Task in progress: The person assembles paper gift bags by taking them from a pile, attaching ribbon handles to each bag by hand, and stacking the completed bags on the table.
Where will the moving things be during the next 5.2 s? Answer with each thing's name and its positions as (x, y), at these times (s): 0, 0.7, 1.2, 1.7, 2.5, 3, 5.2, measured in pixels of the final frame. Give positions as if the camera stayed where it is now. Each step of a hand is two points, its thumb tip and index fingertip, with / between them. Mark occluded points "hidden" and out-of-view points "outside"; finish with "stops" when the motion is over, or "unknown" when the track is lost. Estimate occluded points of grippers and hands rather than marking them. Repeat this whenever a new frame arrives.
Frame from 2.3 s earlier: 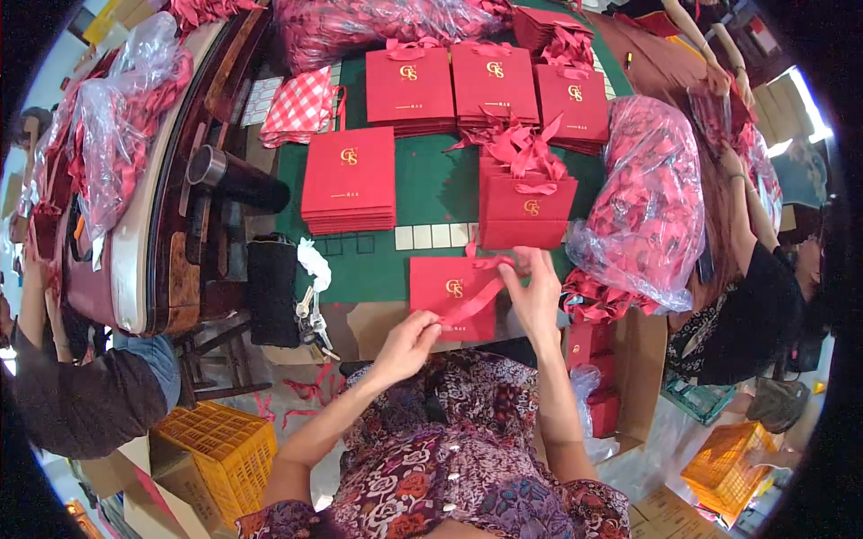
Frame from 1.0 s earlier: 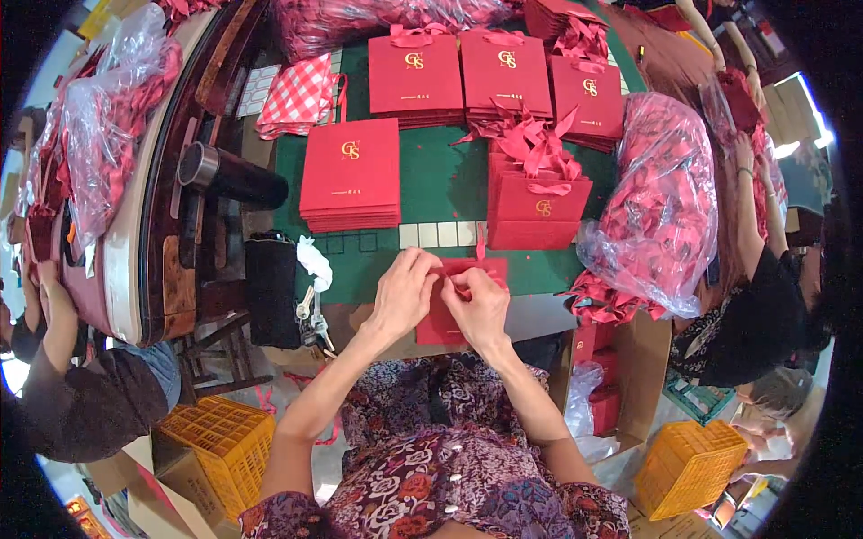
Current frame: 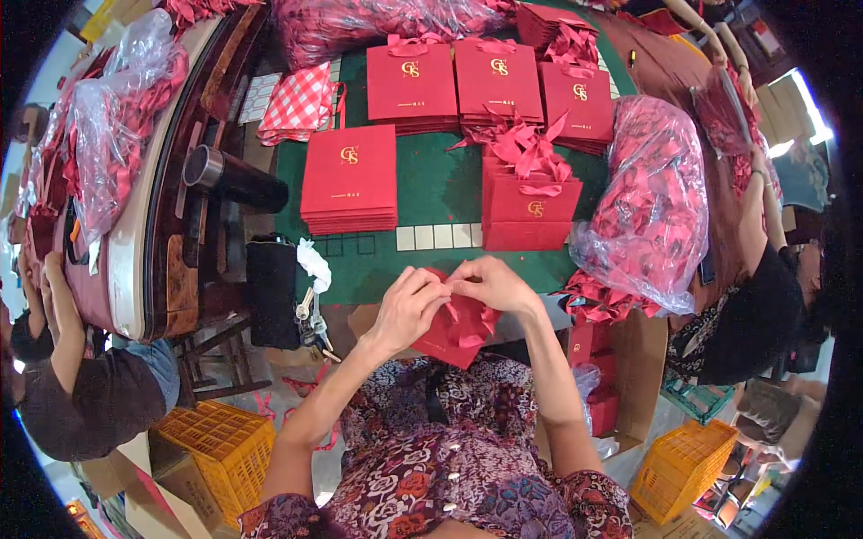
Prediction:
red paper gift bag: (454, 323) (442, 322) (442, 323) (446, 328) (458, 341) (422, 290) (455, 322)
red ribbon handle: (472, 330) (446, 315) (452, 317) (458, 317) (486, 279) (451, 229) (468, 258)
left hand: (444, 298)/(443, 293) (427, 267)/(418, 261) (444, 262)/(436, 262) (455, 272)/(450, 272) (438, 338)/(437, 290) (418, 307)/(410, 291) (456, 304)/(471, 300)
right hand: (451, 288)/(447, 287) (486, 250)/(494, 254) (465, 260)/(471, 259) (464, 269)/(461, 268) (505, 241)/(503, 241) (447, 304)/(446, 283) (479, 343)/(479, 338)

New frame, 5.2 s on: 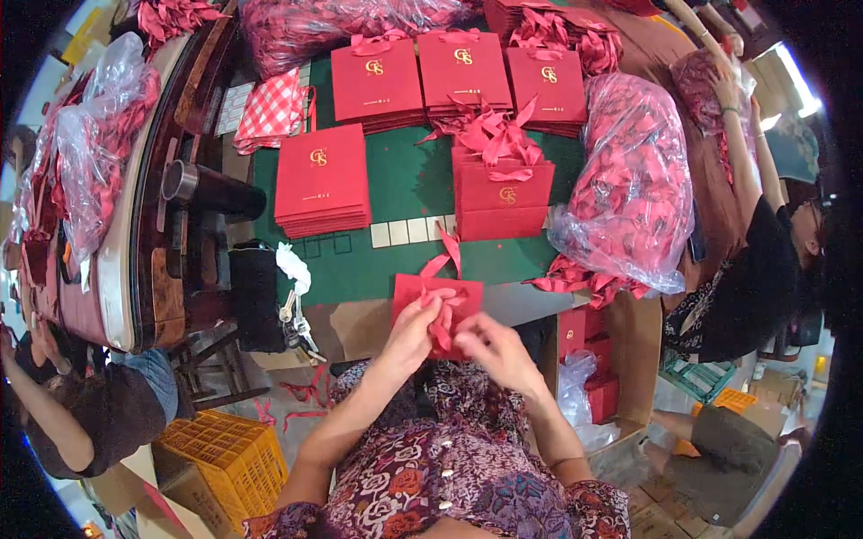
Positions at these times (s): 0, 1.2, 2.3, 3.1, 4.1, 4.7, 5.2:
red paper gift bag: (437, 315) (441, 321) (434, 322) (443, 322) (451, 319) stops
red ribbon handle: (441, 321) (441, 344) (425, 345) (454, 310) (453, 304) (460, 298) (460, 294)
left hand: (437, 297)/(452, 292) (449, 305)/(451, 277) (452, 306)/(449, 298) (442, 293)/(441, 283) (408, 336)/(399, 322) (424, 309)/(415, 289) (423, 306)/(424, 295)
right hand: (462, 335)/(462, 330) (470, 304)/(476, 300) (467, 294)/(468, 292) (483, 258)/(483, 256) (421, 339)/(415, 321) (443, 320)/(450, 316) (442, 309)/(450, 309)

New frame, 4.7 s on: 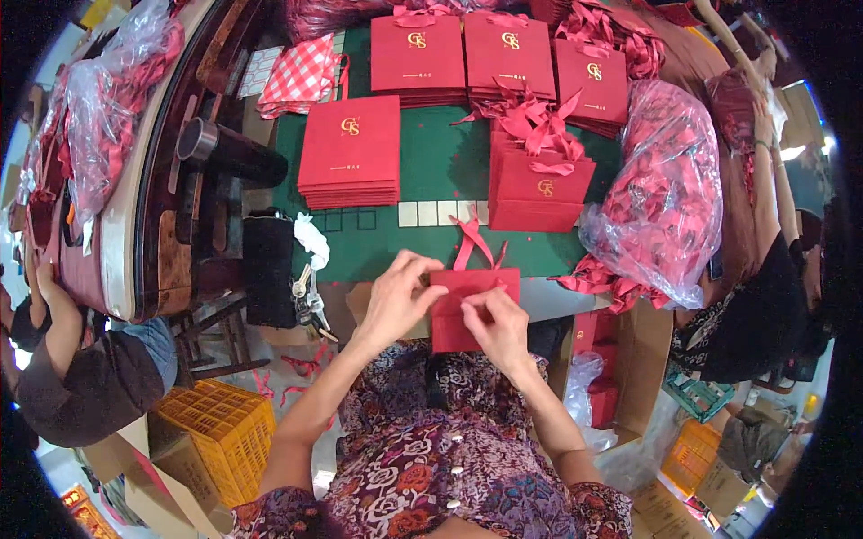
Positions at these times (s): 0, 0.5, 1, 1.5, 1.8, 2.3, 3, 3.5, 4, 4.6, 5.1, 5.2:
red paper gift bag: (473, 310) (476, 310) (481, 305) (463, 318) (458, 322) (461, 316) (460, 309) (461, 312) (467, 308) (468, 278) (474, 313) (463, 298)
red ribbon handle: (483, 287) (482, 283) (483, 279) (474, 335) (471, 351) (470, 336) (466, 316) (469, 321) (473, 321) (491, 255) (503, 232) (489, 224)
left hand: (444, 295)/(437, 274) (444, 292)/(446, 280) (441, 286)/(440, 278) (448, 296)/(443, 283) (447, 300)/(442, 292) (439, 292)/(436, 277) (458, 248)/(442, 228) (454, 250)/(448, 241) (465, 256)/(458, 249) (458, 294)/(435, 248) (463, 336)/(444, 277) (455, 314)/(432, 261)
right hand: (464, 308)/(471, 305) (463, 296)/(471, 298) (461, 294)/(468, 285) (462, 279)/(467, 275) (456, 286)/(455, 283) (456, 238)/(459, 237) (482, 249)/(497, 248) (486, 252)/(501, 252) (474, 245)/(473, 241) (502, 220)/(498, 219) (522, 186)/(522, 174) (537, 201)/(537, 183)

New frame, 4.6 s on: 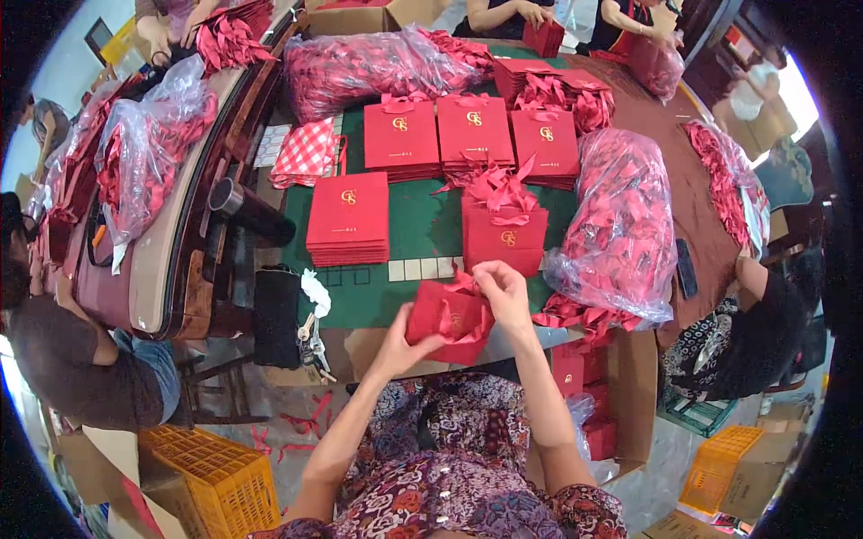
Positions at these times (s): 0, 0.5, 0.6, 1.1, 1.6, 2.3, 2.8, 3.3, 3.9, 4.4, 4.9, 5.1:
red paper gift bag: (450, 321) (456, 348) (446, 334) (506, 261) (510, 236) (519, 244) stops
red paper gift bag: (348, 209) (348, 209) (348, 209) (348, 209) (348, 209) (356, 218) (431, 323) (439, 333) (441, 340) stops
red ribbon handle: (465, 294) (474, 276) (457, 264) (505, 214) (520, 206) stops
red ribbon handle: hidden hidden hidden hidden hidden hidden (558, 309) (522, 326) (515, 323) (512, 324) (462, 317) (472, 329)
left hand: (444, 336)/(423, 300) (448, 369)/(430, 320) (440, 350)/(420, 308) (490, 276)/(460, 249) (485, 264)/(466, 233) (362, 260)/(364, 225) (427, 364)/(447, 350) (444, 319)/(437, 288) (441, 312)/(447, 303) (440, 316)/(446, 307) (449, 316)/(443, 307) (452, 322)/(450, 316)
right hand: (477, 271)/(475, 271) (492, 241)/(492, 232) (505, 251)/(505, 238) (524, 283)/(548, 263) (502, 270)/(517, 238) (524, 325)/(525, 317) (526, 322)/(531, 319) (467, 319)/(473, 314) (457, 315)/(464, 311) (459, 318)/(465, 315) (466, 305)/(467, 297) (464, 311)/(463, 310)

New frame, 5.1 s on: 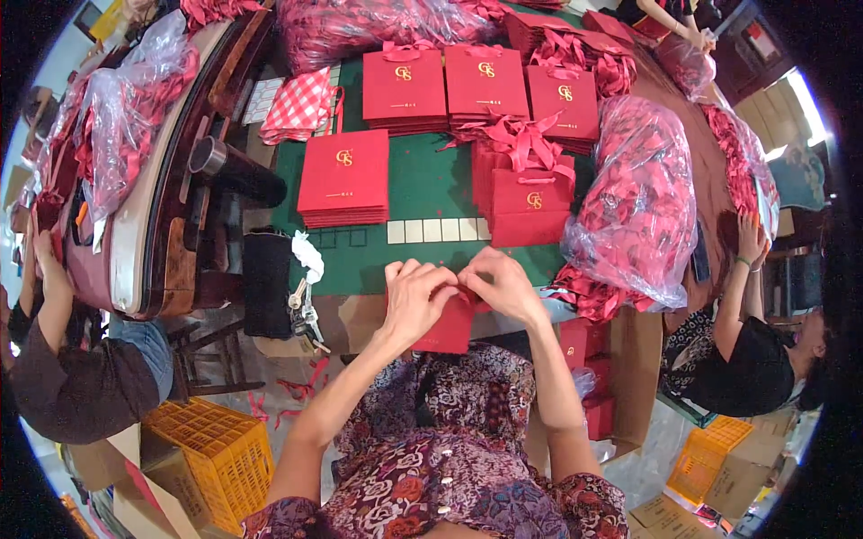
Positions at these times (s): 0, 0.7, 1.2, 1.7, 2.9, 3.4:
red paper gift bag: (436, 311) (445, 312) (435, 292) (436, 291) (440, 301) (444, 305)
red ribbon handle: (475, 298) (469, 293) (457, 280) (476, 296) (491, 267) (493, 278)
left hand: (453, 290)/(451, 284) (460, 299)/(458, 294) (448, 265)/(444, 257) (461, 322)/(461, 312) (422, 282)/(419, 255) (423, 278)/(423, 273)
right hand: (466, 278)/(466, 276) (469, 255)/(467, 257) (474, 303)/(481, 298) (482, 256)/(479, 263) (441, 278)/(445, 271) (436, 286)/(443, 283)

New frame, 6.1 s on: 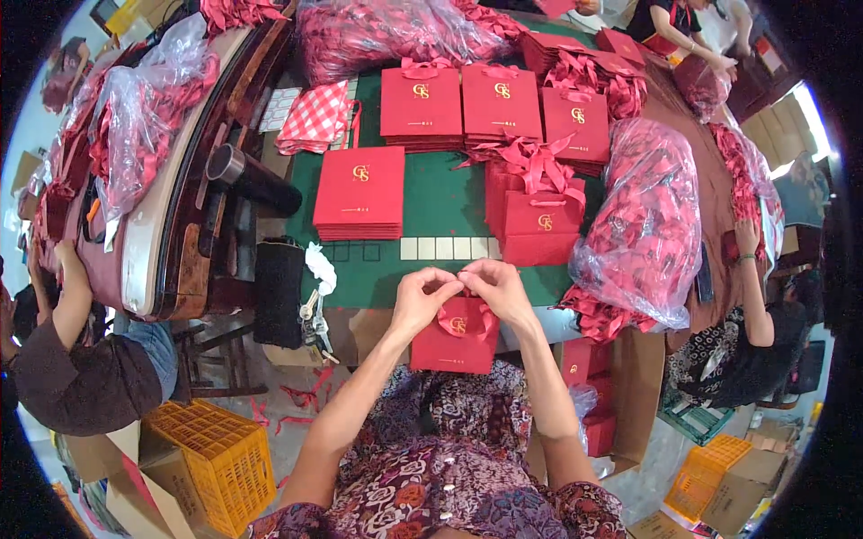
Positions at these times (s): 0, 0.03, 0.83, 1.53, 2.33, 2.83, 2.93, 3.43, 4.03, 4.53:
red paper gift bag: (542, 229) (542, 229) (542, 229) (540, 235) (539, 247) stops
red paper gift bag: (360, 186) (360, 186) (360, 186) (360, 186) (360, 187) (407, 284) (426, 307) (437, 318) (445, 331) (445, 336)
red ribbon handle: (461, 325) (462, 324) (486, 281) (542, 195) (548, 202) stops
red ribbon handle: hidden hidden hidden hidden (572, 299) (562, 303) (553, 311) (543, 330) stops
left hand: (458, 286)/(453, 284) (458, 286)/(452, 282) (447, 343)/(437, 302) (525, 247)/(498, 213) (391, 239)/(378, 196) (410, 323)/(432, 305) (427, 344)/(448, 327) (445, 307)/(439, 273) (456, 308)/(457, 292) (452, 308)/(457, 300)
right hand: (462, 276)/(461, 278) (464, 274)/(463, 277) (506, 249)/(504, 242) (563, 307)/(563, 300) (545, 311)/(545, 309) (497, 315)/(501, 311) (482, 323)/(487, 317) (472, 323)/(474, 314) (470, 303)/(480, 300) (465, 306)/(472, 299)

